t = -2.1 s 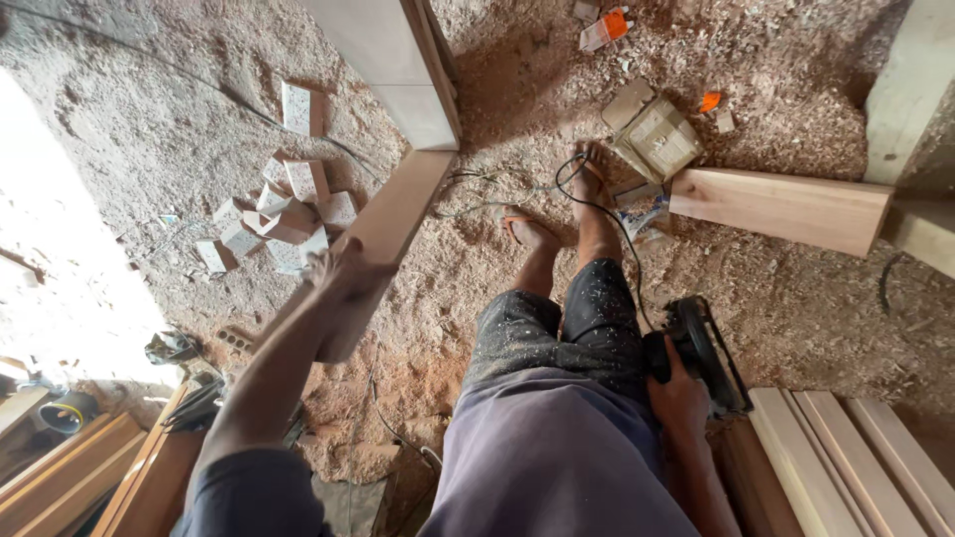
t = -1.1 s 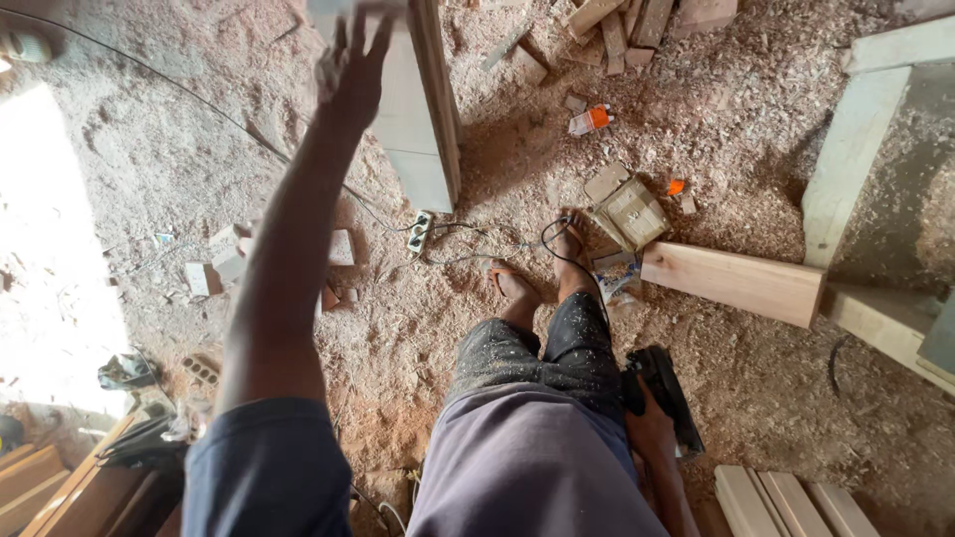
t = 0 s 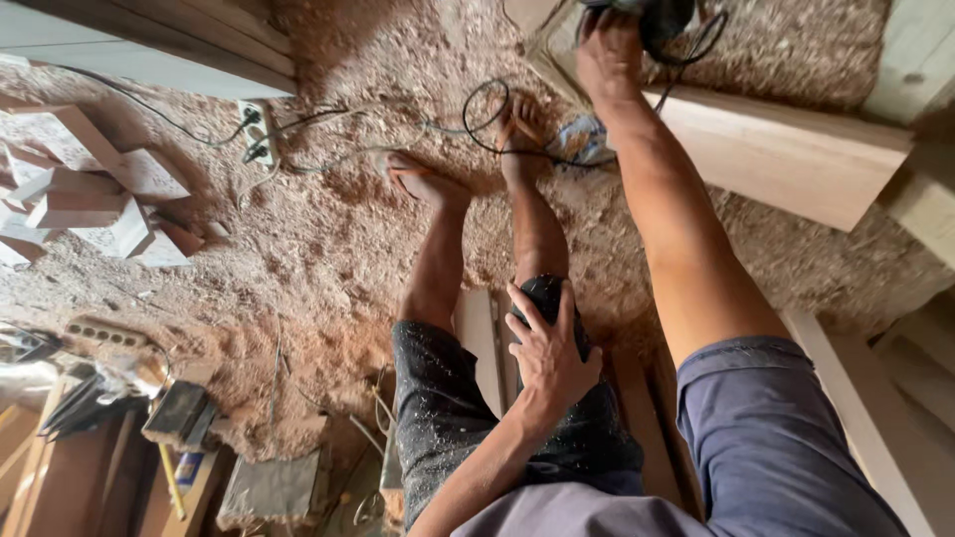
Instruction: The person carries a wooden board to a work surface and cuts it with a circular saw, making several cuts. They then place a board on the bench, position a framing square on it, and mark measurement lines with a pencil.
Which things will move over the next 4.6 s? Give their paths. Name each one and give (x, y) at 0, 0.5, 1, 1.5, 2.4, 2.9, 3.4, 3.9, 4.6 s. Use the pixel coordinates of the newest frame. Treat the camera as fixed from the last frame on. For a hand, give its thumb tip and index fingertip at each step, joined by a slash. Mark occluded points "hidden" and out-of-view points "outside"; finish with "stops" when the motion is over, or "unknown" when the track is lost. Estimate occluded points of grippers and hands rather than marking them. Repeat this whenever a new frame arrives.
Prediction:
short pinkish board with a knot: (776, 157) (748, 152) (730, 179) (655, 288) hidden hidden outside outside outside
short board with striped grain: (791, 113) (791, 116) (774, 153) (697, 357) outside outside outside outside outside
left hand: (603, 349)/(567, 267) (615, 350)/(584, 271) (621, 360)/(593, 278) (571, 439)/(543, 391) outside outside outside outside outside

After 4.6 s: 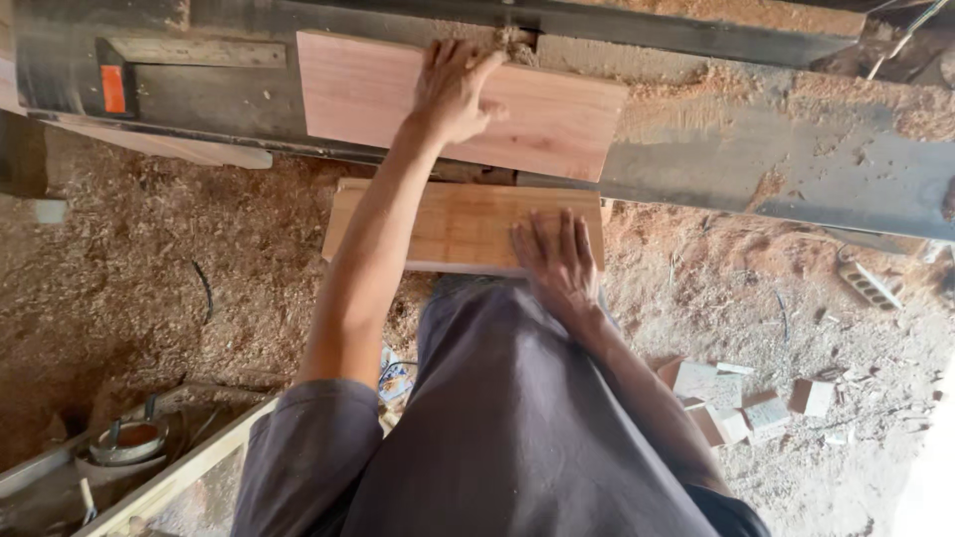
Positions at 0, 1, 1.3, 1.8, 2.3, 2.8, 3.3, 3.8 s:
short pinkish board with a knot: (463, 107) (466, 122) (463, 125) (428, 153) (477, 137) (716, 157) (750, 191) (520, 161)
short board with striped grain: (463, 227) (422, 241) (387, 289) (306, 322) (208, 268) (428, 156) (491, 147) hidden
left hand: (522, 110)/(520, 35) (474, 277)/(462, 240) (410, 315)/(405, 273) (322, 339)/(321, 298) (246, 285)/(249, 250) (449, 220)/(399, 121) (524, 188)/(517, 154) (380, 189)/(374, 166)
right hand: (529, 250)/(516, 221) (565, 295)/(543, 249) (529, 200)/(534, 140) (484, 198)/(467, 138) (551, 163)/(507, 148) (685, 221)/(645, 173) (718, 254)/(707, 207) (577, 205)/(556, 216)

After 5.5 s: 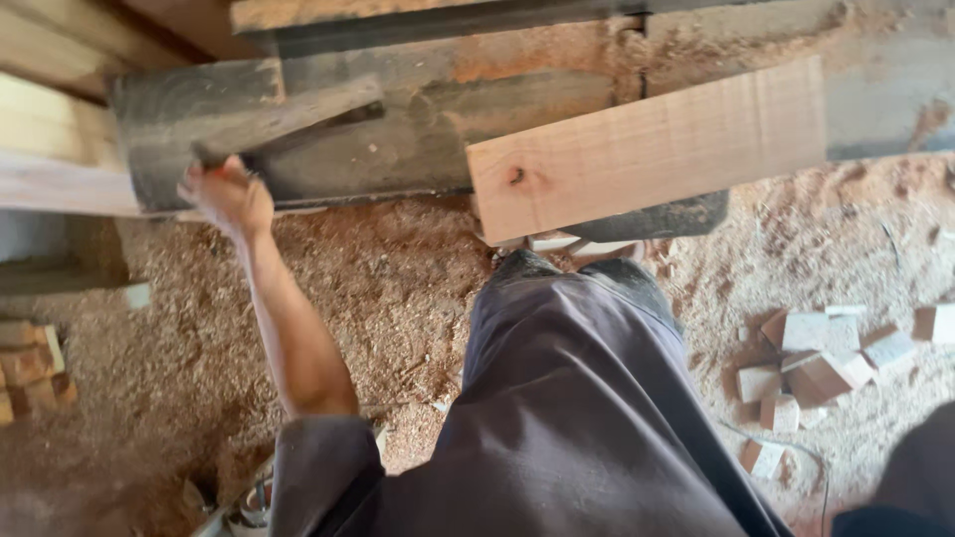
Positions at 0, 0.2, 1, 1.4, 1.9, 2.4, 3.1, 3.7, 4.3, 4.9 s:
short pinkish board with a knot: (649, 149) (649, 149) (654, 147) (659, 148) (685, 135) (658, 129) (651, 155) (644, 167) stops
metal square with orange handle: (269, 127) (295, 173) (584, 137) (542, 152) (544, 78) (547, 76) (517, 87) (655, 159) (739, 172) (728, 176)
black pencil: hidden hidden (803, 140) (834, 144) (860, 128) (831, 123) (794, 169) (866, 206) (882, 236) (893, 196)
left hand: (229, 143)/(211, 147) (288, 205)/(277, 204) (654, 197)/(629, 161) (562, 204)/(598, 175) (545, 171)/(606, 101) (560, 163)/(600, 84) (583, 183)/(557, 107) (659, 91)/(654, 90) (789, 106)/(780, 64) (785, 108)/(765, 71)

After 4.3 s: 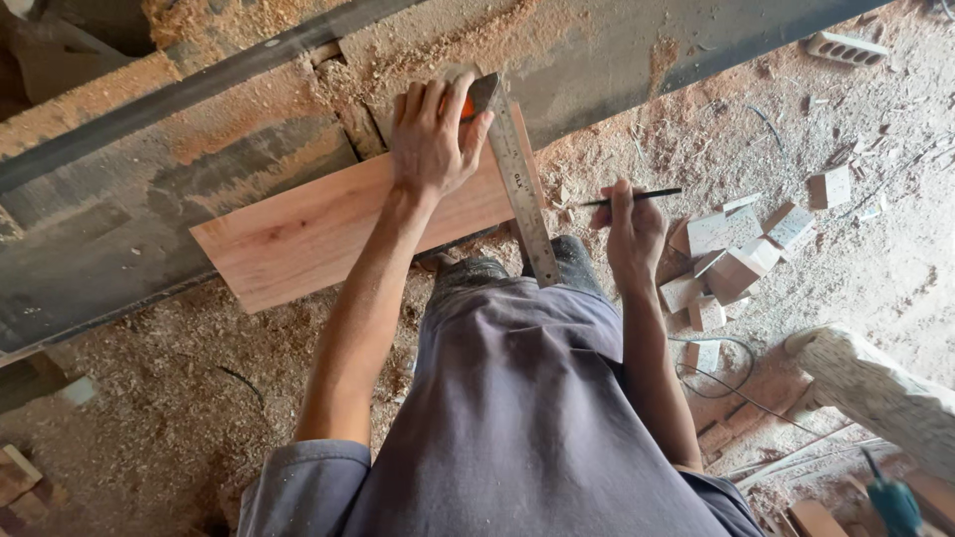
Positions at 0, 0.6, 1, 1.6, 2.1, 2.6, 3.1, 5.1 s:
metal square with orange handle: (512, 157) (504, 162) (507, 161) (508, 161) (507, 162) (506, 163) (459, 184) outside
black pencil: (634, 197) (605, 173) (566, 153) (575, 230) (587, 235) (635, 236) (613, 245) (394, 427)
left hand: (494, 104)/(470, 64) (491, 107)/(463, 72) (495, 107)/(466, 69) (496, 101)/(463, 69) (493, 103)/(462, 70) (471, 116)/(460, 70) (412, 179)/(383, 155) unknown
right hand: (623, 184)/(601, 193) (598, 161)/(583, 155) (555, 147)/(552, 134) (550, 200)/(552, 206) (563, 209)/(559, 217) (623, 216)/(615, 219) (600, 231)/(598, 224) (384, 433)/(383, 419)

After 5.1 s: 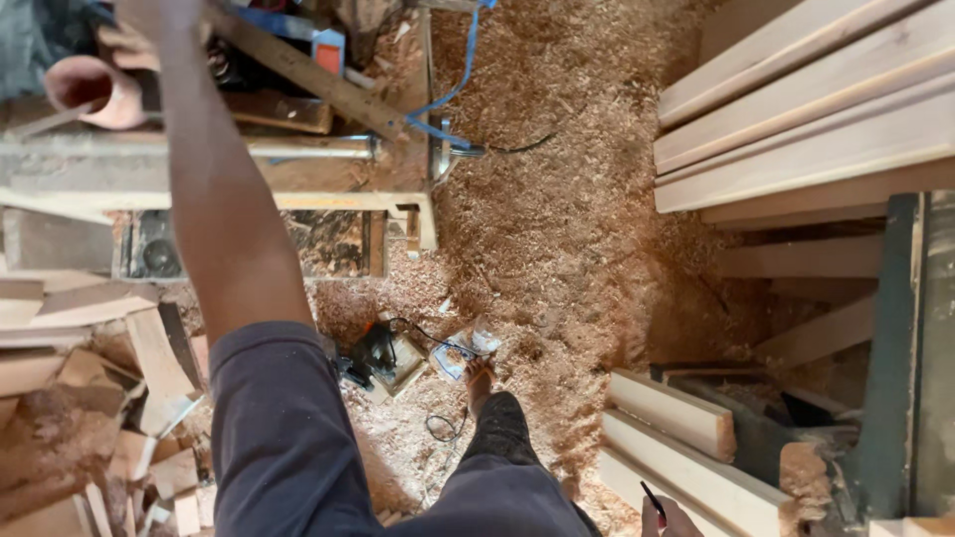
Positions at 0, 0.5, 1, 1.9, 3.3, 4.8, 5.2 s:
metal square with orange handle: (298, 30) (298, 30) outside outside outside outside outside
black pencil: (654, 504) (649, 511) (656, 526) outside outside outside outside
right hand: (645, 486)/(648, 479) (643, 506)/(645, 500) (650, 521)/(653, 515) outside outside outside outside

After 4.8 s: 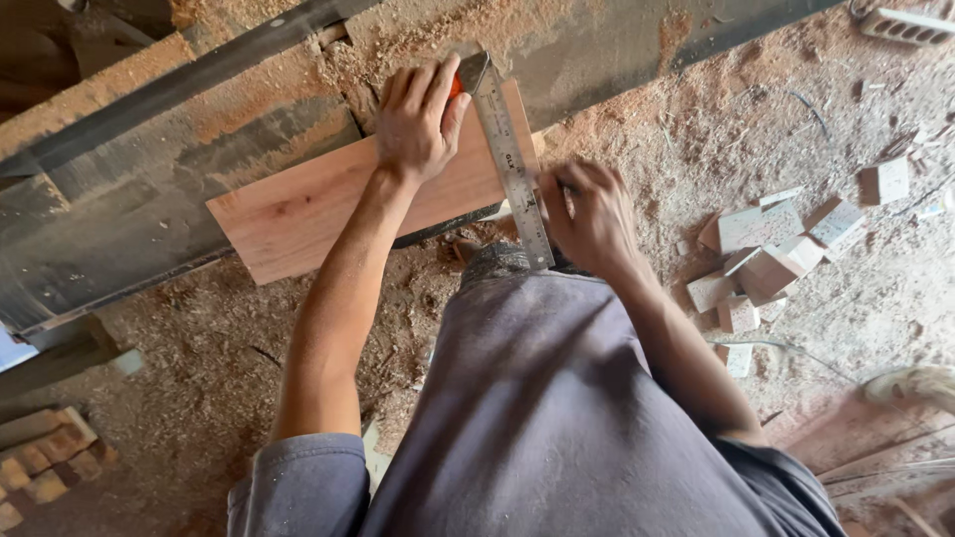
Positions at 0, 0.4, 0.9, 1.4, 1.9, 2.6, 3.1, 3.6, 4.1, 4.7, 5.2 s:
metal square with orange handle: (503, 142) (506, 142) (493, 146) (406, 168) (422, 183) stops
black pencil: (567, 198) (543, 31) (639, 189) (621, 177) (574, 130) (569, 130) (570, 132) (574, 133) (563, 105) stops
left hand: (473, 80)/(456, 39) (474, 81)/(458, 35) (460, 96)/(438, 46) (363, 200)/(341, 196) (382, 212)/(359, 233) stops
right hand: (545, 178)/(545, 187) (541, 29)/(527, 20) (623, 179)/(607, 193) (598, 165)/(604, 155) (545, 140)/(553, 150) (538, 143)/(545, 152) (540, 145)/(544, 154) (545, 148)/(551, 158) (525, 120)/(527, 120) stops

